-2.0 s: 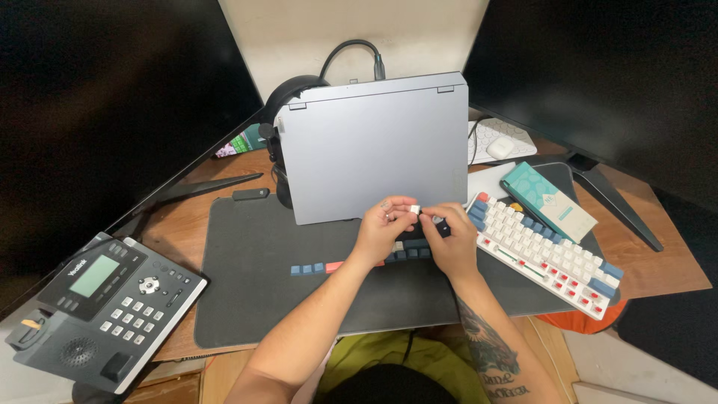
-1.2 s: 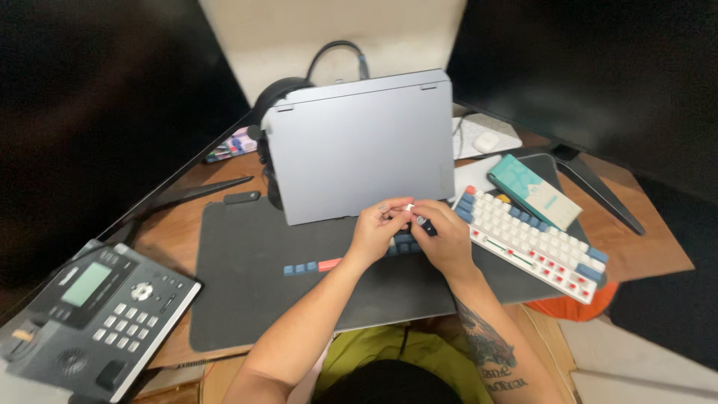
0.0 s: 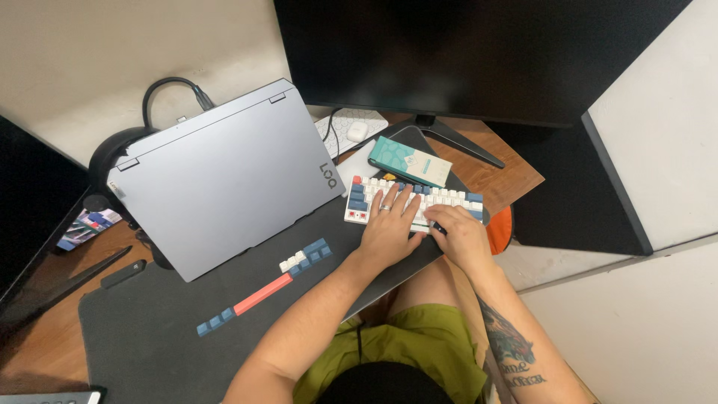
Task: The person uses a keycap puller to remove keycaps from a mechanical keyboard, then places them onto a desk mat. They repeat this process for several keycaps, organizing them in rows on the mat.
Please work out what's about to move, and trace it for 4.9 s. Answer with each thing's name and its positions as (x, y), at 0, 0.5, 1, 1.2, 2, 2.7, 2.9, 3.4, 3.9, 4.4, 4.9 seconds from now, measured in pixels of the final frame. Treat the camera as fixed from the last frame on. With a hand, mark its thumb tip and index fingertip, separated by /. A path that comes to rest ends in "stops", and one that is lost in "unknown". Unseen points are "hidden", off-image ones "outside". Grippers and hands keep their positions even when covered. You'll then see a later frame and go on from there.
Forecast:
navy dotted cloth with gray backing: (439, 228) (405, 224) (274, 252) (260, 238) (256, 238) (263, 240) (265, 241) (261, 240) (263, 242) stops
white keycap: (284, 266) (284, 266) (264, 277) (260, 276) (243, 230) (252, 231) stops
left hand: (420, 235)/(416, 197) (376, 234)/(374, 208) (264, 279)/(261, 273) (262, 279)/(259, 272) (244, 240)/(244, 217) (249, 237)/(254, 222) stops
right hand: (432, 229)/(427, 215) (390, 221)/(395, 208) (266, 261)/(267, 246) (254, 242)/(254, 227) (251, 240)/(239, 229) (255, 241)/(250, 230) (254, 244)/(256, 233) (252, 240)/(241, 225) (252, 239)/(240, 225) (253, 241)/(250, 225) (252, 240)/(252, 232)

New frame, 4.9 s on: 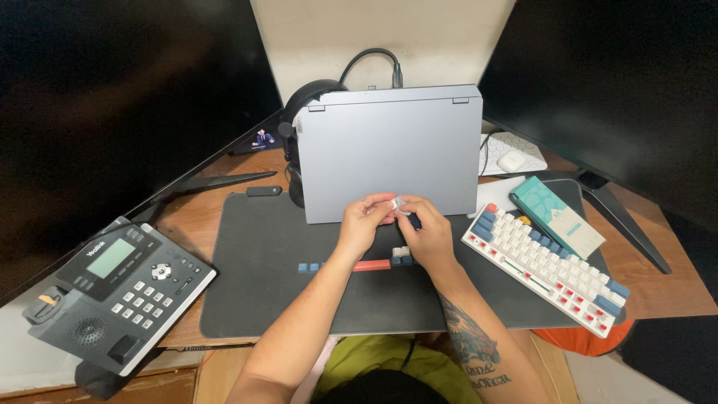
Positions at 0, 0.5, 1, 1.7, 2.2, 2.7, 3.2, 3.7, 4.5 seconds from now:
navy dotted cloth with gray backing: (412, 220) (417, 217) (414, 221) (420, 223) (431, 237) (446, 245) (445, 242) (550, 267) (618, 311)
white keycap: (395, 203) (401, 202) (398, 205) (401, 205) (413, 218) (425, 225) (423, 224) (530, 243) (605, 291)
left hand: (389, 203)/(394, 196) (394, 207)/(400, 196) (395, 208)/(399, 196) (397, 210)/(398, 198) (409, 224)/(413, 209) (420, 231)/(423, 216) (419, 229)/(419, 216) (522, 259)/(533, 227) (585, 313)/(612, 254)
right hand: (399, 212)/(403, 206) (402, 205)/(407, 194) (403, 210)/(403, 198) (408, 214)/(412, 206) (418, 227)/(421, 216) (431, 234)/(433, 225) (427, 234)/(431, 223) (531, 253)/(544, 242) (603, 296)/(611, 289)

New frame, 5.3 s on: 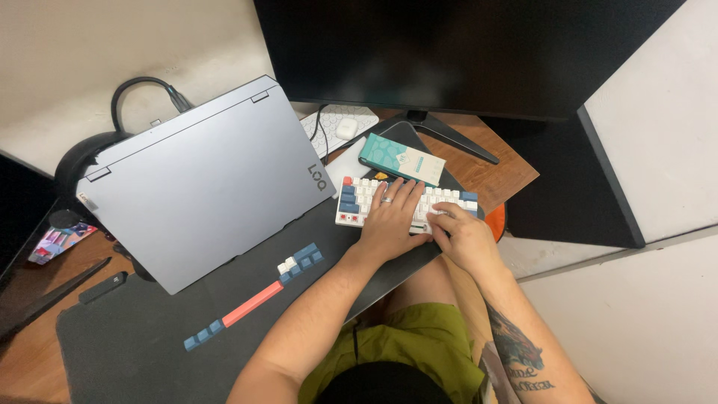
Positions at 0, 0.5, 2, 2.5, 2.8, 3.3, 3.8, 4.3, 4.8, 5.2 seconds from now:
navy dotted cloth with gray backing: hidden hidden (232, 246) (220, 238) (227, 241) (227, 240) (230, 240) (240, 233) (229, 241) (228, 249)
white keycap: (283, 267) (283, 267) (267, 255) (249, 214) (250, 220) stops
left hand: (429, 237)/(420, 183) (425, 238)/(418, 186) (233, 282)/(227, 278) (211, 233)/(209, 218) (209, 240)/(206, 218) (208, 231)/(213, 214) (209, 231)/(214, 214) (210, 234)/(214, 220) stops
right hand: (434, 227)/(431, 217) (431, 233)/(429, 220) (224, 246)/(216, 231) (218, 233)/(208, 224) (213, 242)/(201, 231) (213, 240)/(203, 227) (216, 235)/(212, 223) (225, 234)/(232, 223) (214, 244)/(207, 232) (214, 236)/(204, 225)

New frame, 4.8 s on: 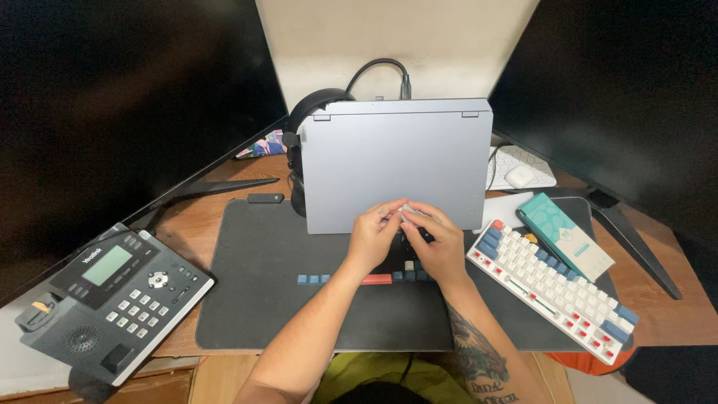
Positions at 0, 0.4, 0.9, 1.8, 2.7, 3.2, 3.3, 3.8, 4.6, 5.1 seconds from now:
navy dotted cloth with gray backing: (420, 230) (418, 237) (516, 285) hidden (467, 278) (414, 230) (412, 224) (417, 223) (398, 215) (399, 217)
white keycap: (403, 209) (405, 214) (492, 250) hidden hidden hidden hidden hidden hidden hidden
white keycap: (408, 265) (408, 265) (408, 265) (408, 265) (408, 265) (404, 248) (403, 241) (406, 213) (393, 199) (394, 200)
left hand: (399, 214)/(404, 201) (401, 216)/(408, 202) (480, 247)/(489, 239) (563, 319)/(581, 301) (413, 259)/(410, 253) (400, 259)/(394, 255) (398, 254)/(391, 251) (405, 218)/(401, 210) (391, 208)/(394, 199) (393, 206)/(396, 196)
right hand: (407, 225)/(408, 212) (412, 219)/(411, 206) (504, 266)/(506, 259) (591, 321)/(592, 311) (455, 265)/(459, 253) (401, 219)/(404, 207) (402, 212)/(405, 199) (413, 202)/(418, 208) (400, 211)/(397, 194) (400, 210)/(405, 198)

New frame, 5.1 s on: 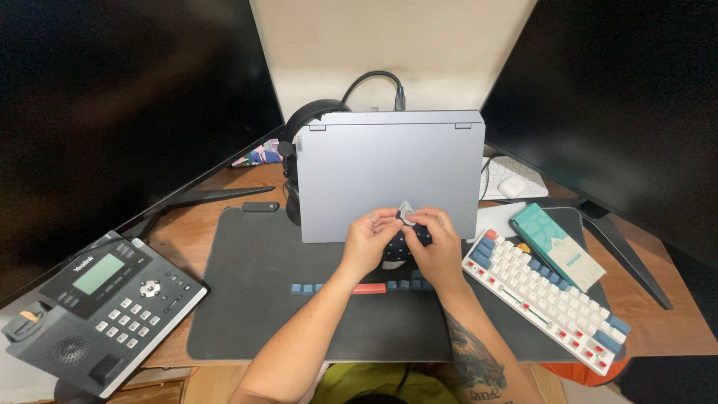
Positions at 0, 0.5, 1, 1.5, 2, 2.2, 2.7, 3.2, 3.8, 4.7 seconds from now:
right hand: (406, 228)/(411, 216) (405, 227)/(408, 214) (403, 231)/(406, 216) (415, 224)/(415, 219) (407, 229)/(410, 218) (410, 229)/(410, 221) (429, 223)/(430, 219) (409, 226)/(412, 217) (404, 231)/(405, 218) (407, 232)/(407, 216)

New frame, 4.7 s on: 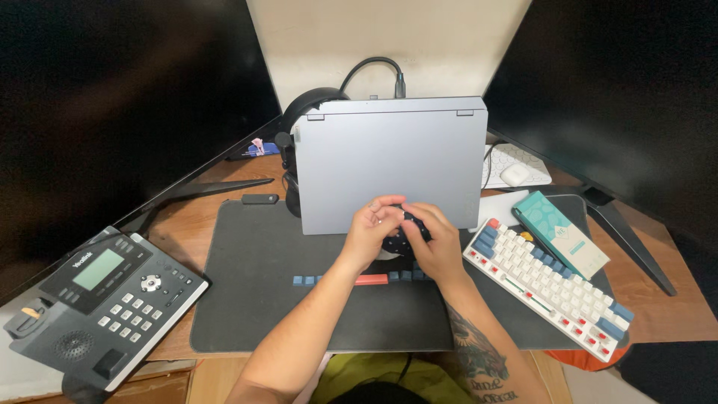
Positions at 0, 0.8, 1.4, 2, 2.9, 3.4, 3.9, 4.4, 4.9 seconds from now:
navy dotted cloth with gray backing: (406, 235) (419, 227) (414, 225) (416, 222) (411, 224) (411, 227) (535, 275) (655, 351) (609, 332)
white keycap: (402, 214) (404, 214) (399, 213) (402, 219) (403, 211) (402, 212) (502, 249) (640, 326) hidden
left hand: (398, 216)/(403, 201) (398, 212)/(408, 205) (391, 208)/(402, 199) (395, 213)/(408, 204) (400, 212)/(401, 206) (400, 212)/(403, 205) (490, 247)/(495, 241) (591, 329)/(611, 294) (572, 328)/(592, 296)
right hand: (407, 221)/(407, 205) (419, 217)/(430, 206) (415, 215)/(421, 209) (426, 211)/(422, 202) (425, 213)/(415, 200) (406, 222)/(407, 201) (515, 265)/(528, 252) (634, 329)/(649, 324) (595, 321)/(601, 312)

